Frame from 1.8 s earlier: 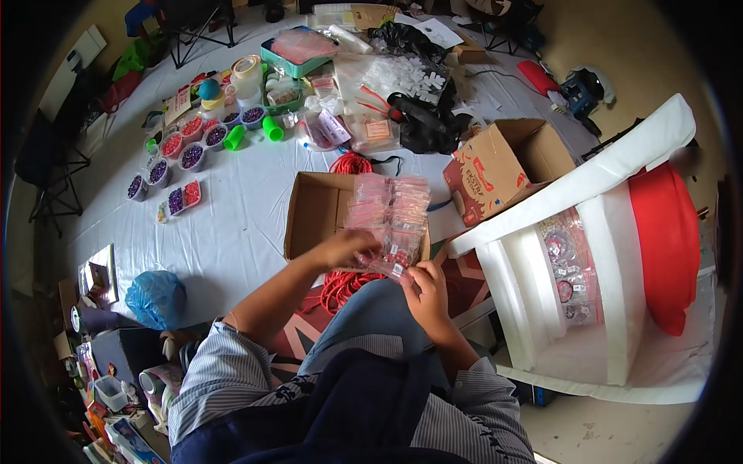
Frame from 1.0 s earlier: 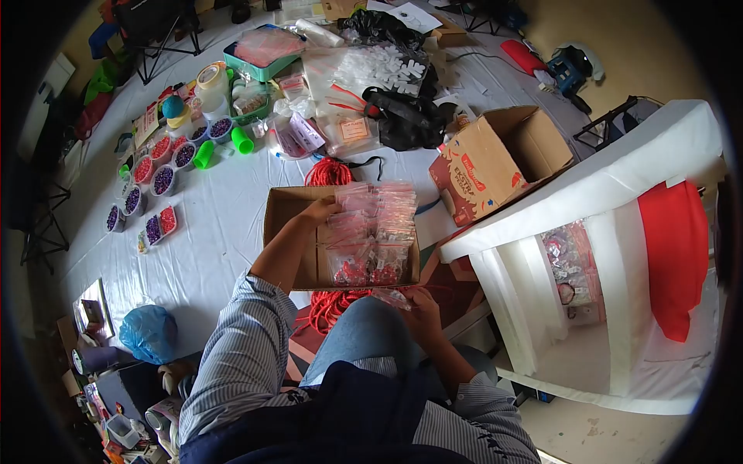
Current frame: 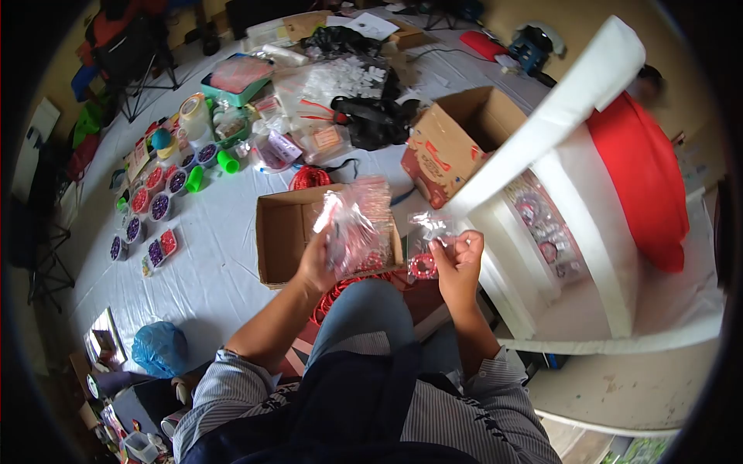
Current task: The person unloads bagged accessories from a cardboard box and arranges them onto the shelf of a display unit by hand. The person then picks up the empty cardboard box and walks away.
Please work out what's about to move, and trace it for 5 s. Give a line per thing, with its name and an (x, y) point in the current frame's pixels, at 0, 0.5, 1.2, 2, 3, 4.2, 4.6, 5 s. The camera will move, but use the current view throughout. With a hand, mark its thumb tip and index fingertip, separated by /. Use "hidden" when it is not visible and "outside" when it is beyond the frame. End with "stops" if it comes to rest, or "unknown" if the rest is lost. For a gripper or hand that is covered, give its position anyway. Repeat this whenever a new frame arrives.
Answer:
clear bag with red bracelet: (426, 246) (488, 350) (495, 349) (568, 279) (572, 281) (579, 298) stops
bunch of bagged red and dark bracelets: (346, 230) (448, 337) (454, 337) (447, 327) (450, 325) (451, 325) (453, 327) (458, 331)
left hand: (328, 221)/(354, 220) (438, 314)/(459, 323) (438, 318)/(454, 327) (439, 312)/(442, 319) (440, 312)/(442, 319) (441, 326)/(446, 322) (436, 324)/(439, 321) (441, 330)/(447, 325)
right hand: (435, 245)/(453, 236) (463, 332)/(464, 332) (469, 338)/(472, 327) (575, 276)/(591, 274) (554, 268)/(559, 270) (460, 335)/(459, 324) (468, 334)/(464, 326) (466, 345)/(470, 328)

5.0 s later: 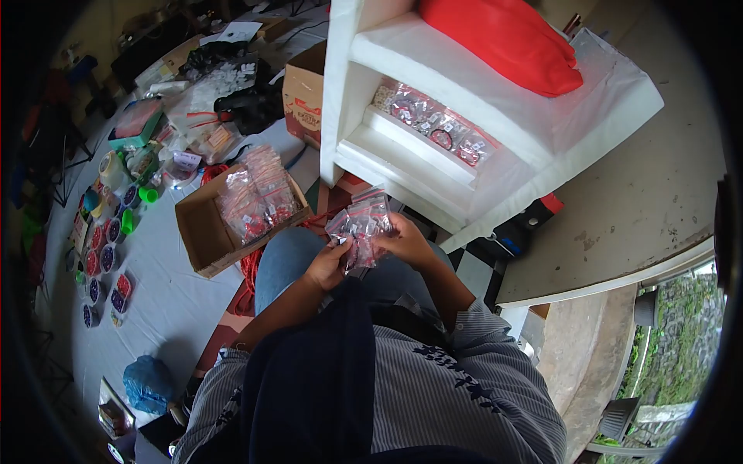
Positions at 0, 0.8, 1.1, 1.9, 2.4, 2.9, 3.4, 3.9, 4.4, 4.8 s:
clear bag with red bracelet: (371, 220) (474, 154) (466, 151) (470, 152) (466, 148) (471, 148) (471, 148) (471, 148) hidden hidden
clear bags with red bracelets: hidden hidden hidden hidden hidden hidden hidden (373, 218) (474, 149) (469, 149)
right hand: (375, 240)/(373, 224) (479, 156)/(484, 147) (480, 150)/(491, 141) (465, 157)/(487, 153) (465, 147)/(474, 141) (448, 161)/(456, 154) (380, 228)/(379, 227) (374, 240)/(371, 227) (483, 153)/(491, 145) (474, 151)/(489, 145)

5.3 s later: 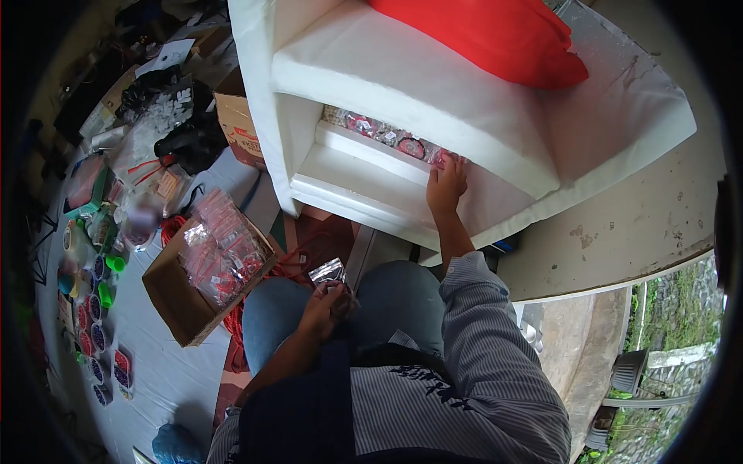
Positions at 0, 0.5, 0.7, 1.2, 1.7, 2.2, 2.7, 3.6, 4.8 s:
bunch of bagged red and dark bracelets: (332, 282) (332, 282) (333, 283) (341, 283) (435, 170) (447, 159) stops
bunch of bagged red bracelets: hidden hidden hidden hidden hidden hidden hidden (182, 260) (201, 236)
left hand: (339, 286)/(338, 285) (340, 287)/(338, 285) (341, 288)/(338, 285) (351, 297)/(345, 284) (345, 293)/(341, 277) (345, 289)/(345, 280) (345, 290)/(345, 280) (212, 293)/(213, 289) (200, 247)/(201, 238)
right hand: (434, 168)/(444, 158) (449, 164)/(457, 157) (439, 167)/(447, 156) (371, 258)/(381, 235) (442, 175)/(442, 174) (452, 164)/(471, 161) (429, 164)/(435, 159) (370, 284)/(374, 282) (360, 272)/(365, 271)

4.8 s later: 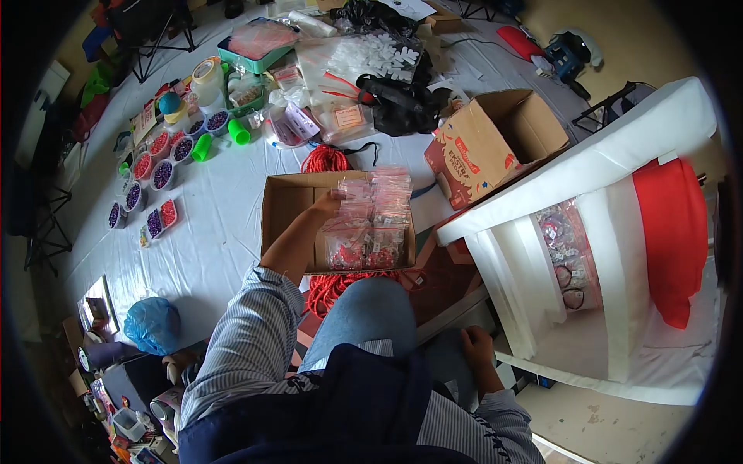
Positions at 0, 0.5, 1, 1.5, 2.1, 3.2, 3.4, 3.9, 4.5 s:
bunch of bagged red bracelets: (354, 191) (344, 186) (341, 234) (438, 363) (456, 342) (446, 318) stops
left hand: (346, 199)/(351, 191) (346, 193)/(346, 181) (326, 215)/(348, 218) (434, 339)/(462, 338) (447, 325)/(467, 329) (444, 306)/(451, 304) stops
right hand: (464, 332)/(466, 333) (464, 333)/(468, 333) (458, 321)/(462, 314) (455, 369)/(462, 349) (474, 347)/(477, 334) (541, 230)/(548, 235) (514, 235)/(520, 236) (515, 241)/(523, 239) (445, 337)/(457, 315)

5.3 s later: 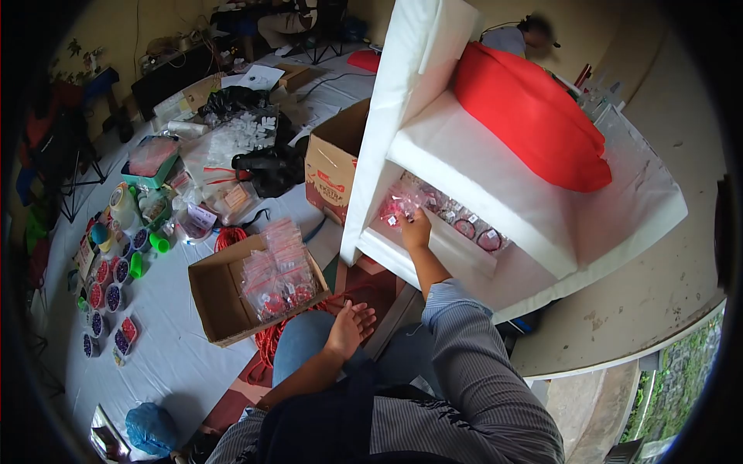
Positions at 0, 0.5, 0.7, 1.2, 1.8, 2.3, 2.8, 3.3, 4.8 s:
bunch of bagged purple bracelets: hidden hidden hidden hidden (257, 273) (257, 273) (259, 270) (270, 278) (344, 363)
right hand: (398, 211)/(408, 209) (395, 219)/(404, 217) (405, 224)/(416, 225) (378, 224)/(382, 216) (387, 309)/(386, 306) (403, 321)/(404, 318) (402, 318)/(404, 315) (403, 318)/(405, 316) (353, 354)/(349, 328)

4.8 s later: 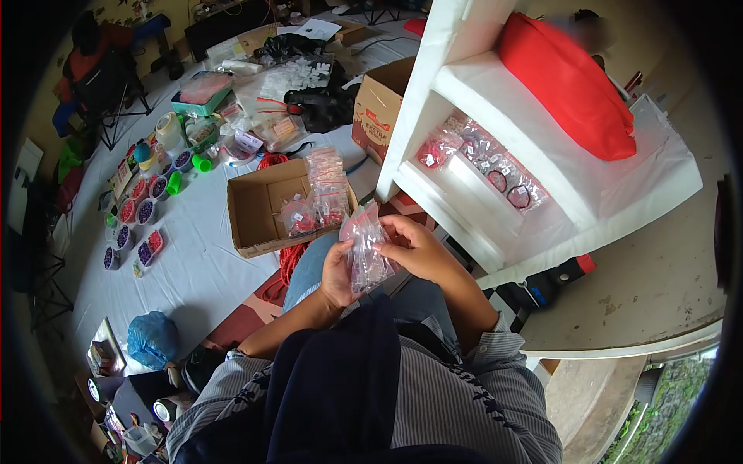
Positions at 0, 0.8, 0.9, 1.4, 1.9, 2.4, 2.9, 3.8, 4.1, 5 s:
bunch of bagged purple bracelets: (366, 252) (376, 258) (380, 256) (376, 249) (376, 242) (377, 245) (400, 189) (430, 156) stops
small stack of pink-topped bags: hidden (375, 225) (380, 221) (437, 148) (439, 147) (436, 147) (437, 141) hidden hidden hidden
left hand: (347, 237)/(377, 234) (359, 242)/(384, 240) (363, 243)/(385, 240) (373, 238)/(383, 241) (370, 233)/(383, 236) (372, 236)/(381, 237) (406, 194)/(402, 185) (399, 237)/(398, 233) stops
right hand: (375, 247)/(376, 226) (385, 248)/(387, 232) (390, 243)/(393, 227) (432, 160)/(442, 151) (436, 158)/(452, 153) (423, 148)/(424, 152) (413, 210)/(413, 182) (431, 160)/(435, 157) (433, 162)/(441, 157) (436, 170)/(448, 170)

